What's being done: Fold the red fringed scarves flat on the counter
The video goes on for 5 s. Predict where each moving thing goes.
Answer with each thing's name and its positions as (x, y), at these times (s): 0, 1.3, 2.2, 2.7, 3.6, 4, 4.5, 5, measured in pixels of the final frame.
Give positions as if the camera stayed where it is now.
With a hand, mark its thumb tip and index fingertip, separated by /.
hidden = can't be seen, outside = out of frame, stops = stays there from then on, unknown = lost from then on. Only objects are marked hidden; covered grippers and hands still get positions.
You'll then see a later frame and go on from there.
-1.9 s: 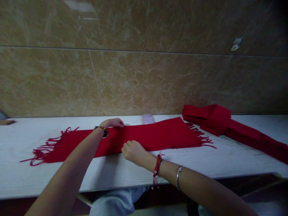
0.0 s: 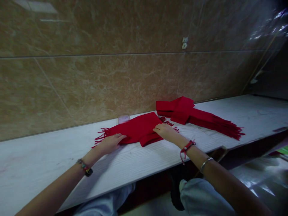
red fringed scarf: (136, 130) (138, 133) (131, 137) (135, 133) (138, 134) stops
left hand: (120, 144)/(126, 139) (127, 137)/(130, 133) (119, 140)/(116, 131) (109, 137)/(112, 133) (95, 141)/(101, 140) (101, 151)/(109, 150) (103, 146)/(107, 145) (104, 145)/(106, 144)
right hand: (157, 132)/(154, 132) (150, 122)/(148, 120) (136, 133)/(137, 122) (124, 152)/(122, 140) (115, 145)/(115, 138) (115, 147)/(112, 141) stops

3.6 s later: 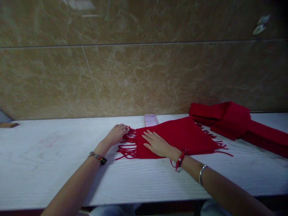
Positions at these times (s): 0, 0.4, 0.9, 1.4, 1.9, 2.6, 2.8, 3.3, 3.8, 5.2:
left hand: (122, 134)/(127, 134) (130, 147)/(137, 148) (131, 142)/(134, 141) (132, 141)/(133, 140) (133, 137)/(136, 134) (120, 130)/(119, 132) (126, 135)/(128, 135) (123, 146)/(130, 144) (118, 149)/(122, 154) (141, 130)/(139, 129)
right hand: (144, 144)/(142, 135) (144, 146)/(140, 138) (144, 147)/(140, 138) (144, 146)/(140, 138) (144, 147)/(140, 138) (144, 147)/(140, 139) (144, 147)/(140, 139) (144, 147)/(140, 140) (144, 147)/(140, 139) (142, 162)/(136, 161)

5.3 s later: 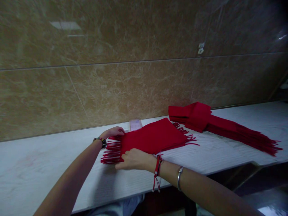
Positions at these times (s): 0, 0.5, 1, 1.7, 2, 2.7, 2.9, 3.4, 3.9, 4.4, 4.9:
red fringed scarf: (151, 138) (151, 136) (161, 128) (164, 137) (167, 137) (166, 137) (166, 136) (165, 136) (165, 135) (164, 134) (162, 130)
left hand: (126, 136)/(125, 135) (124, 134)/(124, 134) (148, 106)/(150, 106) (151, 125)/(156, 116) (153, 131)/(153, 124) (156, 134)/(153, 125) (156, 134)/(153, 125) (155, 134)/(153, 125) (155, 133)/(155, 125) (158, 146)/(164, 140) (164, 150)/(163, 137)
right hand: (124, 164)/(120, 166) (130, 153)/(129, 154) (172, 125)/(170, 112) (167, 125)/(165, 119) (165, 124)/(164, 124) (171, 122)/(168, 124) (176, 119)/(174, 121) (188, 127)/(186, 129) (192, 135)/(190, 139) (174, 139)/(171, 131) (175, 147)/(168, 134)

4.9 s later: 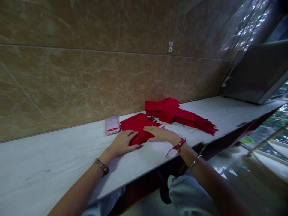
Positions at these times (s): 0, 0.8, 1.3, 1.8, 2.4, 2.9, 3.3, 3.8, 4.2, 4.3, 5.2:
red fringed scarf: (137, 127) (108, 147) (94, 155) (89, 157) (91, 157) (92, 155) (102, 151) (90, 152) (65, 161) (64, 162) (67, 164)
left hand: (138, 145)/(138, 133) (88, 167)/(99, 158) (82, 173)/(89, 152) (83, 153)/(87, 145) (81, 148)/(76, 138) (63, 152)/(64, 143) unknown
right hand: (148, 141)/(143, 130) (143, 145)/(136, 143) (121, 144)/(116, 142) (123, 141)/(121, 142) (127, 138)/(127, 140) (141, 132)/(140, 133) (152, 125)/(151, 125) (140, 136)/(137, 131) (141, 134)/(138, 129) stops

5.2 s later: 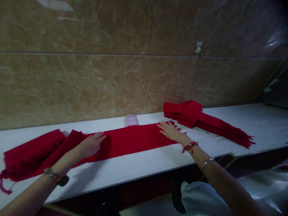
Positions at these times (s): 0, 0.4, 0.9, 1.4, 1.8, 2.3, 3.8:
red fringed scarf: (97, 147) (98, 145) (101, 146) (108, 145) stops
left hand: (102, 142)/(107, 136) (124, 145)/(125, 137) (124, 141)/(125, 133) (138, 145)/(140, 137) stops
right hand: (160, 131)/(156, 126) (165, 136)/(161, 130) (157, 140)/(153, 131) (182, 135)/(176, 132) (183, 140)/(181, 143) (182, 144)/(181, 149) (165, 128)/(161, 128)

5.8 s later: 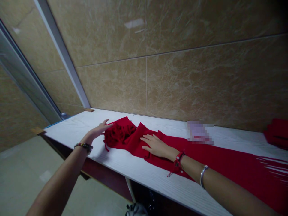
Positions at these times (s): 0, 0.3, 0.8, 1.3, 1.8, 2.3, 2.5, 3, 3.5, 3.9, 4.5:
red fringed scarf: (178, 151) (175, 152) (172, 152) (174, 153) (173, 153) (176, 154) (173, 155) (172, 146) (172, 144) (175, 149) (175, 149)
right hand: (143, 147)/(140, 139) (136, 133)/(133, 127) (128, 125)/(130, 125) (129, 123)/(127, 120) (125, 116)/(125, 117) (131, 113)/(128, 111) (149, 104)/(147, 99) outside (264, 152)/(253, 137) (266, 152)/(258, 139) (261, 158)/(257, 153)

